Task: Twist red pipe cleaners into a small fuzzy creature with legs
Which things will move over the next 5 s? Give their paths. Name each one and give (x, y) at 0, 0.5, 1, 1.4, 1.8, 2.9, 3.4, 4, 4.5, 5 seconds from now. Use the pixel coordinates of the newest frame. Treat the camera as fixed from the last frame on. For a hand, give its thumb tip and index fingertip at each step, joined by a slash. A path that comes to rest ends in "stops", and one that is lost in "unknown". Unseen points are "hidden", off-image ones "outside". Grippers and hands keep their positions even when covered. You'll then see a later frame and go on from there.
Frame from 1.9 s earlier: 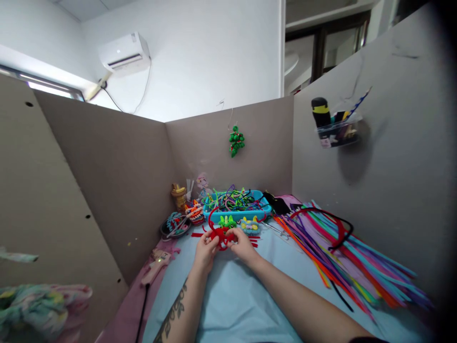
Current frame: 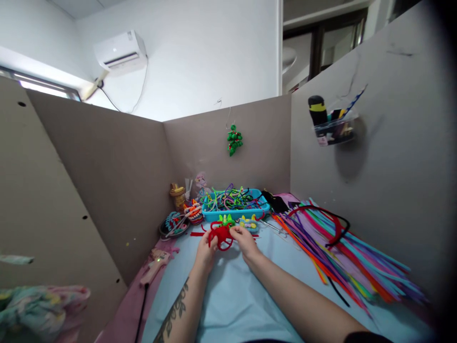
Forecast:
left hand: (219, 236)/(217, 229) (221, 237)/(218, 230) (227, 244)/(219, 233) (230, 243)/(221, 229) (226, 241)/(214, 226) (216, 236)/(216, 234) stops
right hand: (229, 229)/(230, 232) (227, 234)/(233, 241) (233, 228)/(235, 228) (231, 232)/(233, 230) (229, 230)/(227, 229) (227, 235)/(228, 239) (232, 231)/(228, 227) (227, 238)/(224, 240) (225, 245)/(222, 243) (226, 244)/(223, 243)

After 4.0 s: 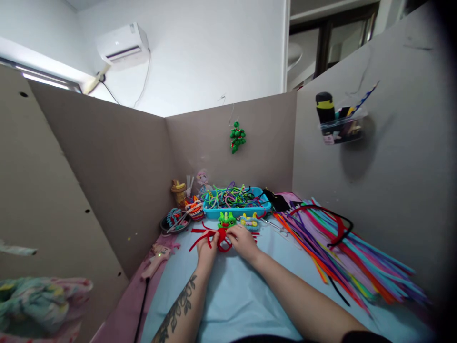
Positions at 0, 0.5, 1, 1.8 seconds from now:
right hand: (228, 235)/(225, 237) (226, 242)/(223, 240) (227, 241)/(224, 240) (232, 246)/(224, 236)

